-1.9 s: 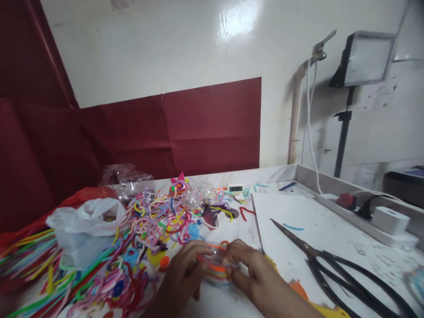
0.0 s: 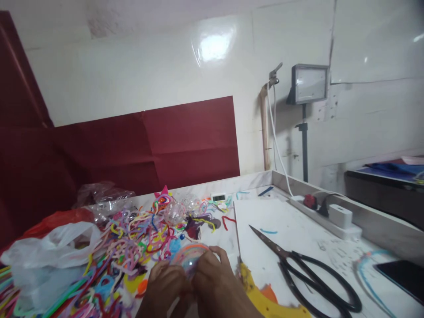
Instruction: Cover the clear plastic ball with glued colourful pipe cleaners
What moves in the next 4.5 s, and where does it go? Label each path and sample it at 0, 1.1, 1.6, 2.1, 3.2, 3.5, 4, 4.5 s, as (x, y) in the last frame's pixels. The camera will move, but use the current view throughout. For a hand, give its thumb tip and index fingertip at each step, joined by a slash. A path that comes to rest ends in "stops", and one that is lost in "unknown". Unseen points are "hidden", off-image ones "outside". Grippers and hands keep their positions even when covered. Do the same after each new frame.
plastic ball wrapped in colourful pipe cleaners: (191, 263) (182, 275) (154, 255) (146, 249) (164, 273) (172, 273) (176, 278) hidden
orange pipe cleaner: (191, 287) (191, 287) (191, 287) (193, 274) (216, 228) (180, 251) (186, 248) (197, 239)
left hand: (190, 292)/(191, 299) (166, 276)/(167, 268) (134, 254)/(138, 248) (125, 252)/(128, 249) (158, 263)/(156, 273) (164, 267)/(162, 278) (164, 270)/(162, 280) unknown
right hand: (191, 285)/(189, 292) (215, 246)/(213, 246) (221, 244)/(217, 247) (203, 263)/(203, 258) (227, 234)/(229, 241) (199, 254)/(206, 268) (205, 252)/(210, 263) (210, 245)/(213, 256)

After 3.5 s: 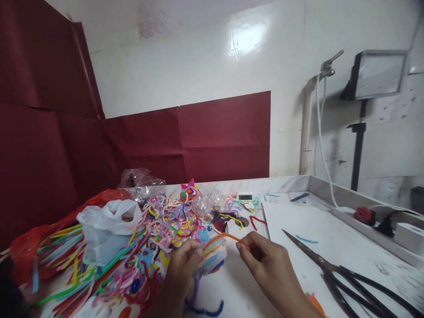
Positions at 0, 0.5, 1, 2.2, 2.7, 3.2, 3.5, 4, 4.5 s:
plastic ball wrapped in colourful pipe cleaners: (211, 254) (216, 260) hidden (181, 228) (187, 235) (194, 242) (199, 246) (208, 255) (211, 259)
orange pipe cleaner: (222, 236) (227, 235) (235, 228) (232, 260) stops
dark blue pipe cleaner: (207, 312) (207, 312) (207, 312) (190, 303) (217, 244) (227, 249) (246, 253) hidden hidden
short purple pipe cleaner: (193, 296) hidden hidden hidden (216, 275) (223, 280) stops
long purple pipe cleaner: hidden hidden hidden (196, 260) (222, 229) (235, 239) (232, 232) (211, 240) (206, 246)
right hand: (238, 243)/(245, 257) (242, 243)/(246, 254) (247, 237)/(248, 249) (199, 292)/(198, 300) (225, 245)/(224, 250) (236, 250)/(234, 250) (237, 234)/(230, 232) (221, 238)/(210, 240) (219, 244)/(210, 249)

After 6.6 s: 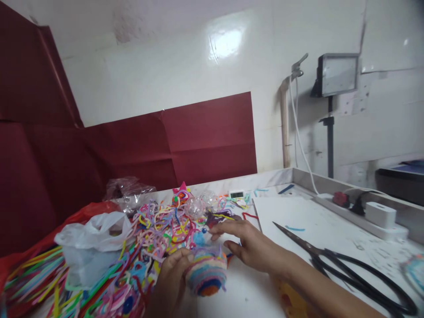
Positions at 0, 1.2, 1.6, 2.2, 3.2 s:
plastic ball wrapped in colourful pipe cleaners: (207, 272) (205, 271) (207, 269) (209, 267) (202, 251)
long purple pipe cleaner: (207, 251) (207, 252) (208, 249) (206, 244) (221, 311)
right hand: (230, 243)/(210, 236) (227, 249)/(227, 262) (229, 245)/(227, 258) (216, 239)/(218, 250) (329, 310)/outside

